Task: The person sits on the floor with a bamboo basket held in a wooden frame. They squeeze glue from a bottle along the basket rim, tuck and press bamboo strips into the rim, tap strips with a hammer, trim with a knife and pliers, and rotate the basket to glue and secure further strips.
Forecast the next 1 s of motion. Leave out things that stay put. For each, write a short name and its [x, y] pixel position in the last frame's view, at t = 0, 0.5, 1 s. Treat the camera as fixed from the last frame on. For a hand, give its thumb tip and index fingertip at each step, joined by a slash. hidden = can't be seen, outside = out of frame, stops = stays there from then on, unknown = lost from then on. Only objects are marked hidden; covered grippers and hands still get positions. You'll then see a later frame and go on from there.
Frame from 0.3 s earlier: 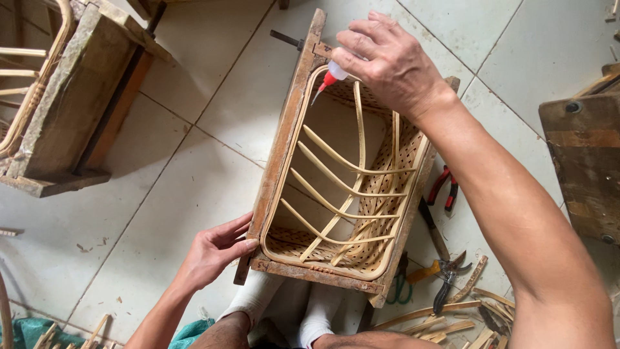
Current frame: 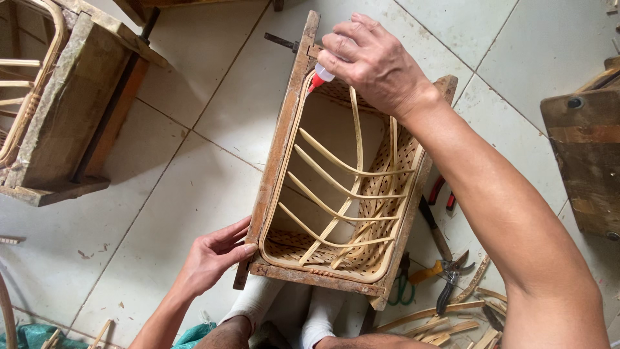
small glue bottle with red nozzle: [324, 72] [339, 45] [375, 94]
right hand: [335, 56]/[330, 53] [357, 32]/[351, 28] [374, 107]/[383, 83]

